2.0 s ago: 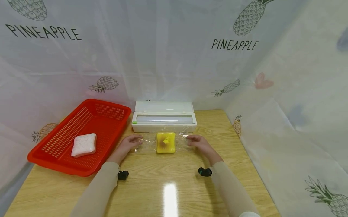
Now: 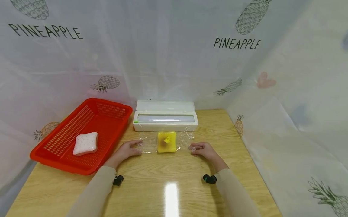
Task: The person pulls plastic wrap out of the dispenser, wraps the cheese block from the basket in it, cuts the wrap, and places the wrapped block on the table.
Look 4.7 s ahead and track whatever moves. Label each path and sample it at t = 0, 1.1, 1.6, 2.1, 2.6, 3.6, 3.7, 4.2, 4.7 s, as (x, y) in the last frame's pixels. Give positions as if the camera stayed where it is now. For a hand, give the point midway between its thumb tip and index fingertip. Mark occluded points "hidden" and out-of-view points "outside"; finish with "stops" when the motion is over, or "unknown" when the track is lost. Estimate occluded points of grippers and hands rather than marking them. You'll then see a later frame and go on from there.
green cutter slider: (136, 122) (136, 122) (136, 122) (136, 122) (136, 122) (137, 122) (137, 122) (146, 122) (149, 122)
left hand: (141, 147) (136, 128) stops
right hand: (193, 150) (193, 148) (185, 132) (158, 125) (139, 122) (137, 123) (138, 123) (146, 123) (150, 124)

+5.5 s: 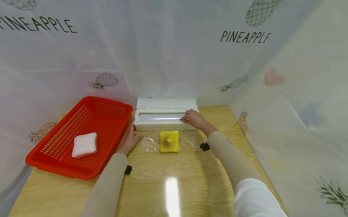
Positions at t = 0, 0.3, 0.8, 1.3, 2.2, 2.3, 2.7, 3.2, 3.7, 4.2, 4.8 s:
yellow cheese block: (169, 141) (169, 141) (169, 141) (169, 141) (169, 141) (169, 141) (169, 141) (169, 141) (169, 138) (171, 139) (162, 145)
clear plastic wrap sheet: (169, 141) (169, 141) (169, 141) (169, 141) (169, 141) (169, 141) (169, 141) (169, 141) (169, 140) (171, 140) (167, 154)
green cutter slider: (182, 121) (186, 121) (191, 121) (195, 122) hidden hidden hidden (199, 121) stops
left hand: (137, 128) (138, 128) (138, 128) (138, 128) (137, 128) (137, 127) (138, 129) (140, 142) (165, 150) (168, 146) (154, 147)
right hand: (182, 123) (187, 123) (189, 117) (196, 116) (203, 116) (201, 116) (191, 124) (173, 146) (171, 150) (175, 152) (185, 147)

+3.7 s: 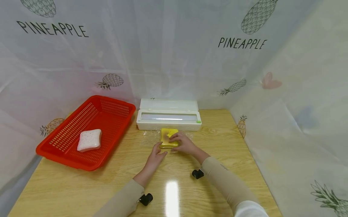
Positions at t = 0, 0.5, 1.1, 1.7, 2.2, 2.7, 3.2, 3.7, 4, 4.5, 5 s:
yellow cheese block: (169, 138) (171, 138) (162, 144) (162, 149) stops
clear plastic wrap sheet: (168, 139) (170, 138) (166, 152) (161, 155) (161, 155) (161, 155) (161, 155) (161, 156) (161, 155) (161, 153) (161, 149)
left hand: (164, 148) (167, 144) (154, 145) (154, 146) (152, 146) (147, 161) (150, 172) (150, 177) (151, 180) (152, 180) (153, 165)
right hand: (170, 148) (173, 151) (183, 145) (175, 148) (172, 155) (173, 164) (172, 172) (171, 180) (171, 179) (174, 175) (173, 163)

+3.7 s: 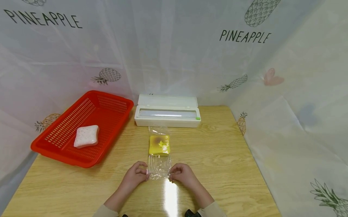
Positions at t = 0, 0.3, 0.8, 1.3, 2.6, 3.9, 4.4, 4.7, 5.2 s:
clear plastic wrap sheet: (159, 153) (160, 152) (160, 151) (160, 146) (161, 139) (160, 139) (159, 140) (160, 140) (163, 143)
left hand: (148, 175) (149, 178) (150, 177) (151, 163) (152, 136) (160, 146) (157, 147) stops
right hand: (169, 177) (170, 177) (173, 173) (171, 161) (171, 138) (163, 144) (164, 148) (165, 147) (167, 152)

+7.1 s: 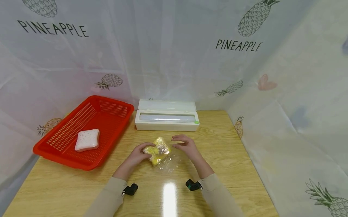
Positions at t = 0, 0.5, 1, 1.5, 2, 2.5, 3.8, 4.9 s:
yellow cheese block: (158, 151) (162, 153) (168, 141) (168, 140) (167, 142) (167, 142) (167, 142) (168, 138)
clear plastic wrap sheet: (162, 156) (164, 161) (167, 148) (166, 148) (165, 150) (166, 150) (167, 152) (168, 138)
left hand: (153, 153) (154, 150) (157, 159) (155, 163) (157, 166) (157, 167) (158, 169) (161, 142)
right hand: (173, 145) (168, 151) (175, 141) (175, 139) (174, 139) (173, 161) (174, 170) (175, 142)

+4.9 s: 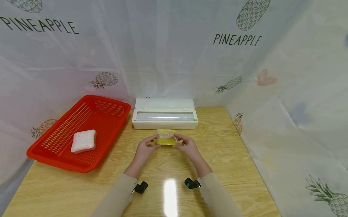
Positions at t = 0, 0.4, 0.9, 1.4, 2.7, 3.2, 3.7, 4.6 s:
yellow cheese block: (166, 137) (167, 137) (165, 138) (165, 139) (166, 146) (167, 145) (166, 147) (170, 141)
clear plastic wrap sheet: (166, 137) (167, 135) (165, 137) (165, 138) (166, 146) (167, 145) (166, 147) (170, 141)
left hand: (159, 141) (159, 135) (164, 140) (162, 141) (161, 137) (159, 144) (161, 149) (163, 141)
right hand: (174, 141) (175, 135) (167, 140) (167, 141) (174, 137) (173, 142) (171, 147) (178, 142)

